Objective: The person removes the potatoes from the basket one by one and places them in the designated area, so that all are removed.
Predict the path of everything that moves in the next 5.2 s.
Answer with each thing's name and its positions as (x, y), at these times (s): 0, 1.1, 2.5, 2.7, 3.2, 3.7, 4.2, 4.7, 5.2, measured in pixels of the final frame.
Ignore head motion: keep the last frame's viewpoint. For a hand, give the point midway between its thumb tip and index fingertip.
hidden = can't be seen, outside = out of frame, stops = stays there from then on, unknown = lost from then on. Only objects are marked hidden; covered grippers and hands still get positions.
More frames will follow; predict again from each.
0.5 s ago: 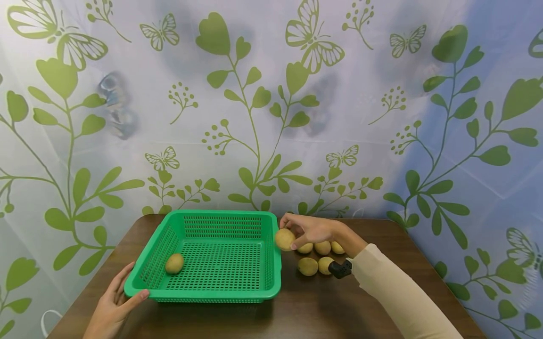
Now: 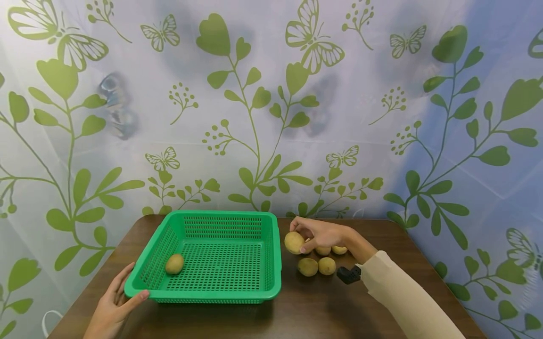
yellow oval potato: (294, 243) (318, 250) (346, 261) (348, 264) stops
right hand: (298, 243) (323, 252) (352, 261) (354, 265) (351, 266) (351, 268) (351, 265) (349, 258) (341, 253)

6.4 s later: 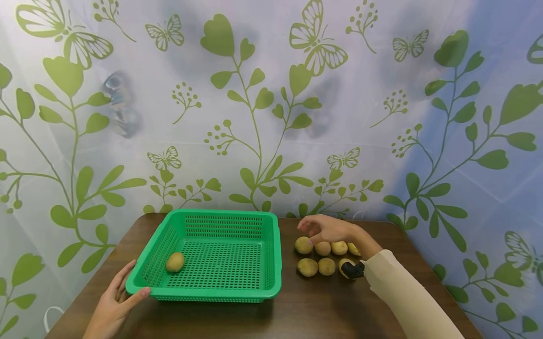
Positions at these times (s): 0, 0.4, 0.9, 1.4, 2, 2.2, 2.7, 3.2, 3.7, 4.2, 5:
small yellow potato: (175, 263) (175, 263) (175, 263) (175, 263) (175, 263) (175, 263) (175, 263) (175, 263) (175, 263) (175, 263) (186, 264)
right hand: (306, 237) (293, 234) (275, 231) (259, 231) (237, 238) (232, 240) (221, 243) (206, 248) (188, 254) (176, 268) (186, 268)

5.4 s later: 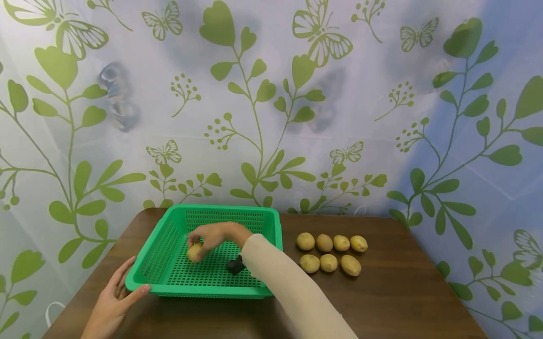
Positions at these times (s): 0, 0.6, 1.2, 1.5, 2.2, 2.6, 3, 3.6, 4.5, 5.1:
small yellow potato: (196, 252) (213, 242) (222, 241) (228, 238) (244, 234) (251, 231) (263, 229) (285, 228) (316, 231) (334, 236)
right hand: (196, 257) (212, 247) (222, 244) (227, 243) (242, 238) (251, 234) (263, 231) (286, 231) (317, 232) (334, 236)

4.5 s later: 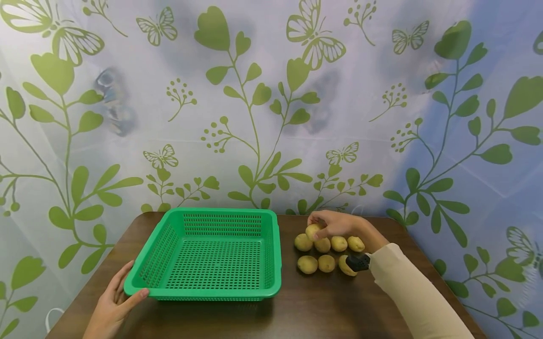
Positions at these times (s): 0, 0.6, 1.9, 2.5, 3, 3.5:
small yellow potato: (313, 232) (331, 237) (360, 253) (365, 260) (368, 266) (366, 265)
right hand: (314, 233) (331, 237) (362, 254) (367, 260) (369, 268) (368, 262)

